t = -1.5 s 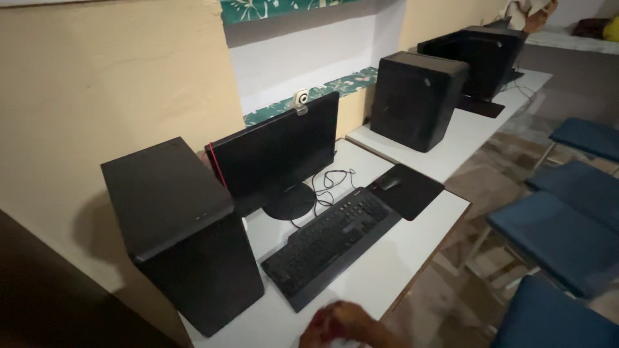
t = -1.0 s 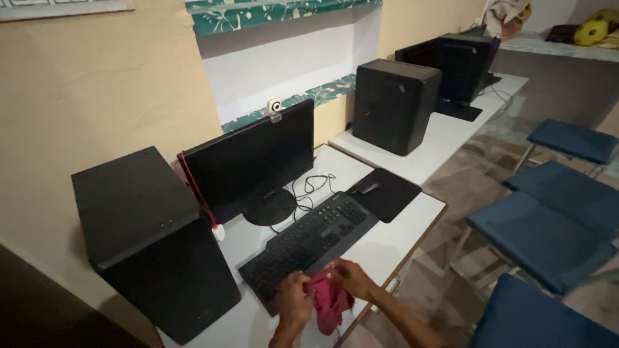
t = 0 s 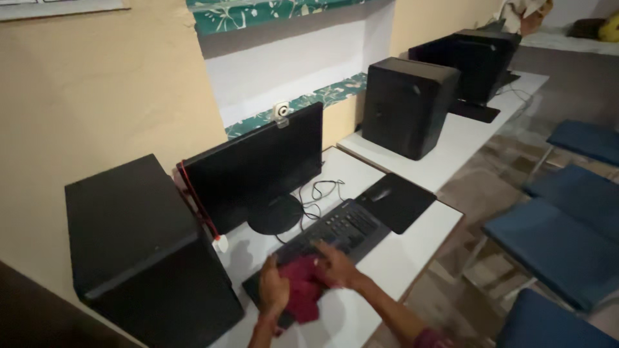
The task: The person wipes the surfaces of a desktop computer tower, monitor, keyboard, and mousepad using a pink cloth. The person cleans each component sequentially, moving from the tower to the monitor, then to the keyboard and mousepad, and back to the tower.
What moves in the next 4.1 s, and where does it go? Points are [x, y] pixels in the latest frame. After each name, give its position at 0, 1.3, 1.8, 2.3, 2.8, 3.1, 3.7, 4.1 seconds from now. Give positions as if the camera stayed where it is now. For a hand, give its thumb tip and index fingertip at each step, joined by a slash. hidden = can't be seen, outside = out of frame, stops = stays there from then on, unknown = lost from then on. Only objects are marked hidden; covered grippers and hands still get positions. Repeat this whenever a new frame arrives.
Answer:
pink cloth: [302, 286] [308, 300] [325, 271] [292, 307] [332, 265] [292, 277] [292, 255] [270, 263]
left hand: [278, 277]/[274, 255] [275, 297]/[252, 282] [275, 299]/[253, 284] [272, 302]/[252, 284] [272, 304]/[252, 284] [273, 304]/[253, 285] [274, 310]/[250, 289] [278, 310]/[250, 290]
right hand: [317, 263]/[314, 242] [311, 321]/[303, 298] [330, 289]/[321, 266] [298, 329]/[292, 315] [333, 278]/[338, 262] [294, 291]/[295, 275] [301, 272]/[293, 256] [274, 279]/[272, 270]

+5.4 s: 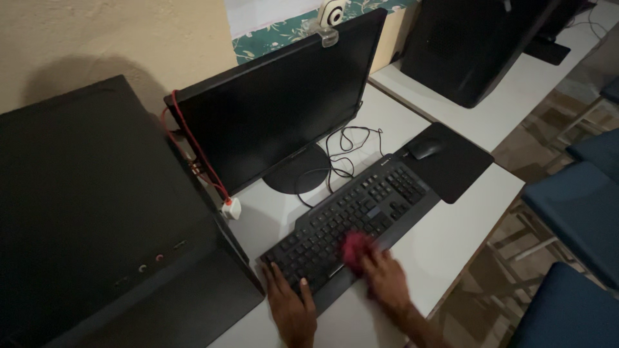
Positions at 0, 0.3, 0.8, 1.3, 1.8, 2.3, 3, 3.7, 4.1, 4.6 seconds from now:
pink cloth: [357, 250] [367, 247] [326, 282] [374, 235] [333, 225] [390, 187] [399, 194] [401, 205] [396, 204] [389, 215]
left hand: [302, 279]/[271, 264] [303, 278]/[273, 263] [298, 279]/[273, 263] [299, 279]/[271, 264] [299, 280]/[273, 265] [346, 283]/[336, 261] [340, 286]/[324, 265] [359, 284]/[342, 263] [362, 292]/[347, 271] [381, 295]/[371, 267]
right hand: [372, 294]/[362, 257] [364, 286]/[374, 244] [333, 338]/[329, 287] [375, 246]/[384, 227] [346, 240]/[341, 223] [394, 211]/[394, 182] [407, 218]/[402, 186] [404, 233]/[405, 199] [397, 230]/[397, 200] [391, 239]/[397, 214]

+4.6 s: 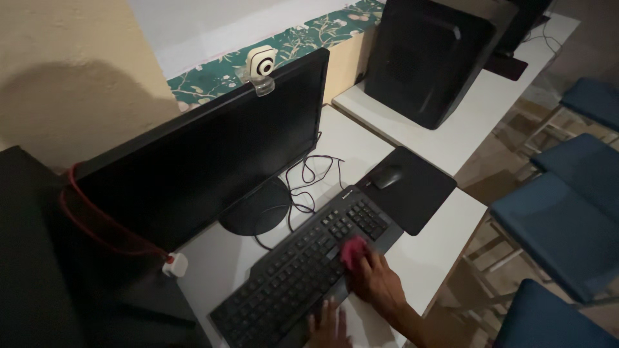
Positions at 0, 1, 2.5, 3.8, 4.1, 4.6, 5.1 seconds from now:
pink cloth: [353, 254] [422, 203] [396, 167] [391, 165] [398, 174] [387, 172] [410, 160]
left hand: [353, 336]/[341, 306] [399, 251]/[395, 228] [382, 176]/[377, 164] [380, 185]/[374, 167] [375, 170]/[371, 167] [367, 168]/[360, 170] [365, 173]/[360, 168]
right hand: [356, 280]/[361, 252] [426, 211]/[433, 194] [399, 177]/[397, 163] [393, 175]/[390, 160] [393, 175]/[393, 164] [393, 174]/[387, 169] [418, 169]/[413, 160]

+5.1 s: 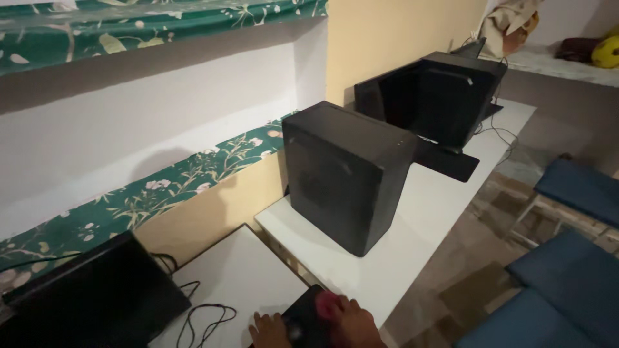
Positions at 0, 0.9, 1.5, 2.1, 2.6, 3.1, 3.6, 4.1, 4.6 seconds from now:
pink cloth: [329, 308] [416, 158] [381, 136] [381, 142] [387, 137] [377, 151] [381, 136] [380, 141] [355, 135]
left hand: [280, 322]/[275, 313] [374, 171]/[364, 151] [377, 160]/[369, 150] [362, 168]/[363, 156] [355, 164]/[350, 152] [357, 166]/[352, 154] [357, 167]/[351, 153] [355, 162]/[352, 151] [342, 144]/[342, 142]
right hand: [337, 323]/[332, 308] [429, 160]/[435, 142] [386, 146]/[385, 134] [373, 152]/[368, 144] [367, 147]/[374, 134] [373, 161]/[367, 148] [366, 148]/[368, 132] [373, 152]/[368, 134] [344, 155]/[339, 141]

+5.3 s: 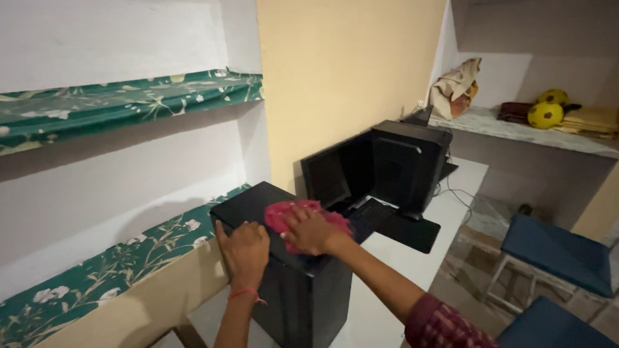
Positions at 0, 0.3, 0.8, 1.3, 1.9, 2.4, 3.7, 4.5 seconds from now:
pink cloth: [298, 218] [294, 227] [300, 209] [289, 218] [283, 198] [256, 193] [306, 225] [324, 250]
left hand: [257, 224]/[256, 233] [259, 226]/[256, 230] [260, 228]/[257, 224] [259, 229]/[258, 228] [250, 228]/[255, 225] [226, 225]/[221, 213] [273, 220]/[271, 219] [286, 223]/[271, 224]
right hand: [283, 237]/[282, 215] [289, 248]/[283, 224] [285, 225]/[287, 203] [282, 239]/[277, 216] [275, 215]/[273, 200] [245, 219]/[243, 210] [298, 249]/[294, 225] [316, 280]/[326, 253]

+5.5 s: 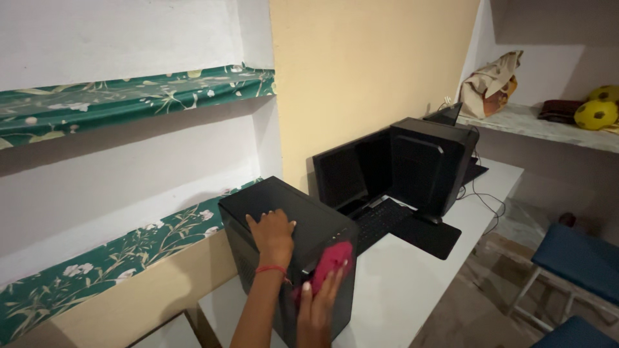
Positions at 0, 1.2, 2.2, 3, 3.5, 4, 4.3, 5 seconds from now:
pink cloth: [330, 267] [310, 269] [341, 303] [355, 283] [341, 323] [341, 275] [334, 250] [300, 219]
left hand: [293, 223]/[279, 219] [293, 221]/[290, 223] [334, 324]/[337, 295] [328, 320]/[337, 291] [327, 327]/[331, 300] [324, 313]/[326, 292] [322, 295]/[321, 273] [263, 233]/[258, 219]
right hand: [309, 287]/[337, 270] [293, 302]/[286, 285] [336, 347]/[319, 341] [344, 303]/[358, 280] [325, 314]/[340, 297] [330, 300]/[343, 283] [326, 286]/[330, 263] [302, 228]/[301, 212]

